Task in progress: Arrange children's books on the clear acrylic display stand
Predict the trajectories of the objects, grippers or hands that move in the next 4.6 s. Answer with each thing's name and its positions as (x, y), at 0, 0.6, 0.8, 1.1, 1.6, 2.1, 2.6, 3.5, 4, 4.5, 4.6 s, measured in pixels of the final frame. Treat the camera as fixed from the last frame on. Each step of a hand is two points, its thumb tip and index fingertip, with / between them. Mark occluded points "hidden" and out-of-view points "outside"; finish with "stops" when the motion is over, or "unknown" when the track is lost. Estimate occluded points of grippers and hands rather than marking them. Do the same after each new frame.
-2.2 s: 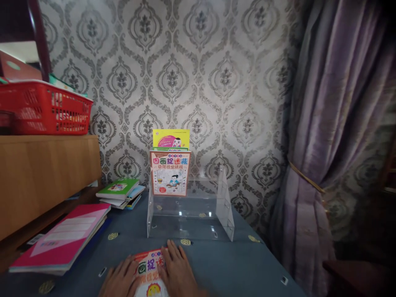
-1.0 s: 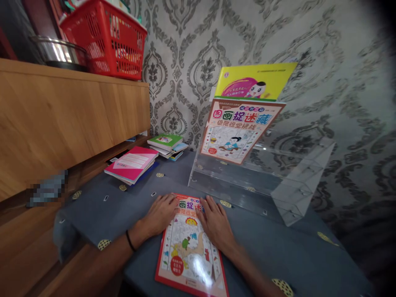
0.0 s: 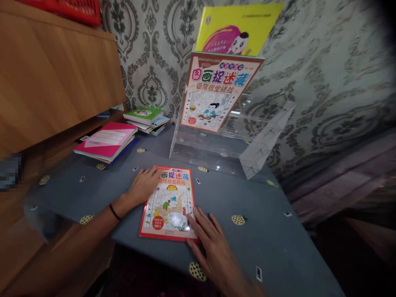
red-bordered picture puzzle book: (170, 200) (170, 200) (170, 200) (170, 200) (175, 198) (181, 192) (179, 189) (207, 176) (198, 189) (184, 195) (185, 188)
left hand: (158, 177)/(160, 176) (158, 176)/(160, 175) (158, 176)/(161, 174) (158, 175)/(162, 173) (158, 169)/(158, 168) (164, 165)/(161, 165) (159, 159)/(158, 164) (168, 167)/(167, 165) (167, 172)/(163, 172) (190, 199)/(199, 184) (195, 220)/(209, 206)
right hand: (190, 236)/(183, 215) (184, 226)/(178, 209) (180, 208)/(175, 195) (176, 195)/(173, 184) (176, 194)/(174, 183) (185, 188)/(191, 172) (192, 181)/(183, 177) (212, 171)/(202, 165) (215, 169)/(199, 171) (209, 169)/(194, 172) (209, 169)/(194, 170)

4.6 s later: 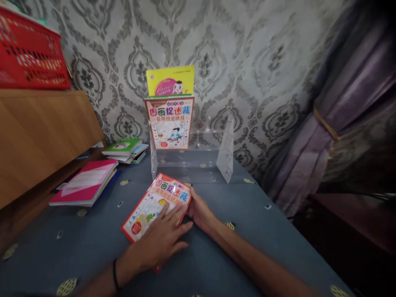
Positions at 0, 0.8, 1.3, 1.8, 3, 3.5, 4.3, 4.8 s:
red-bordered picture puzzle book: (156, 214) (156, 209) (163, 183) (165, 171) (168, 116) (171, 122) stops
left hand: (185, 245)/(194, 225) (144, 186)/(145, 190) (144, 176)/(144, 179) (143, 165)/(145, 169) (150, 117)/(149, 121) (152, 120)/(152, 126) stops
right hand: (187, 187)/(176, 192) (175, 209)/(167, 208) (178, 186)/(178, 188) (184, 176)/(183, 178) (190, 122)/(185, 122) (191, 124)/(188, 120) (190, 125)/(188, 127) (189, 123)/(190, 122)

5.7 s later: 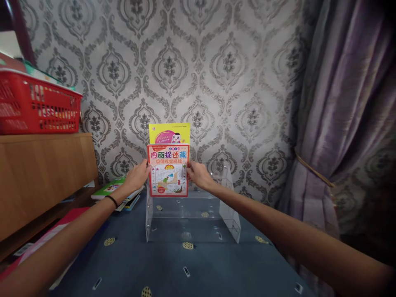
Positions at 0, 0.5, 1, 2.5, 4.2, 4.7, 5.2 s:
pink picture puzzle book: (57, 229) (57, 229) (57, 229) (57, 229) (57, 229) (61, 236) (64, 213)
left hand: (150, 167)/(148, 168) (149, 168)/(146, 169) (150, 167)/(150, 168) (149, 166)/(148, 168) outside/(116, 276) (49, 261)/(56, 251) (38, 230)/(38, 234)
right hand: (188, 169)/(185, 171) (188, 170)/(186, 172) (186, 170)/(185, 171) (173, 189)/(170, 181) (121, 290)/(118, 289) (125, 290)/(120, 294) (124, 292)/(120, 295)

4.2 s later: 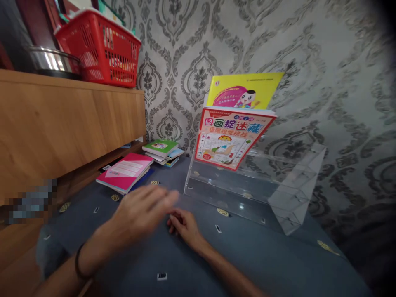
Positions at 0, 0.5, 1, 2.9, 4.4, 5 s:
pink picture puzzle book: (126, 171) (128, 168) (129, 152) (126, 173) (132, 159) (127, 170)
light blue book: hidden hidden (126, 156) hidden (127, 164) (126, 168)
left hand: (157, 215)/(173, 205) (123, 180)/(125, 175) (117, 158)/(115, 161) (152, 239)/(171, 227) (121, 168)/(119, 166) (104, 174)/(102, 176)

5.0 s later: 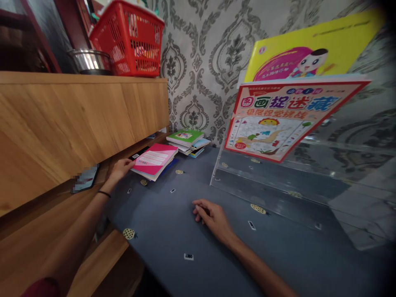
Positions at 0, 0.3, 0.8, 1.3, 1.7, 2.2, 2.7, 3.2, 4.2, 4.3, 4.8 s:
pink picture puzzle book: (154, 158) (154, 158) (166, 170) (204, 195) (205, 243) (201, 242) stops
left hand: (134, 162)/(133, 164) (137, 164)/(132, 164) (163, 182)/(162, 188) (173, 169)/(186, 160) (173, 182)/(174, 177) (178, 202)/(183, 194) (178, 203)/(184, 196) (179, 191)/(188, 187) (183, 189)/(182, 190) (183, 192)/(182, 192) (181, 193)/(181, 190)
right hand: (195, 206)/(190, 205) (195, 206)/(190, 206) (192, 211)/(195, 188) (220, 206)/(216, 209) (217, 215)/(224, 225) (185, 221)/(180, 209) (203, 214)/(205, 199) (193, 216)/(192, 201) (174, 259)/(169, 235) (187, 235)/(182, 216) (204, 210)/(209, 197)

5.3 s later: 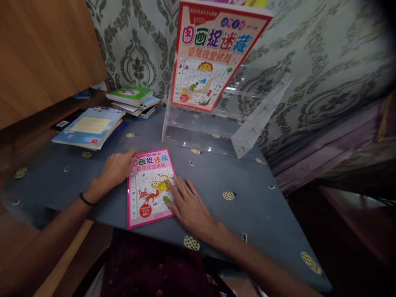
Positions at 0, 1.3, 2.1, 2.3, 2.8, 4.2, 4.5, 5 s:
pink picture puzzle book: (152, 186) (158, 179) stops
left hand: (135, 158)/(135, 156) (161, 200)/(170, 188) (160, 205)/(168, 188) (161, 207)/(168, 188) (151, 199)/(159, 187) (124, 168)/(131, 164) (126, 171)/(134, 164) (144, 178)/(148, 170)
right hand: (167, 202)/(165, 183) (201, 193)/(193, 181) (123, 179)/(121, 165) (132, 173)/(132, 156) (164, 172)/(163, 159) (128, 169)/(128, 158) (144, 174)/(148, 158) (188, 190)/(176, 180)

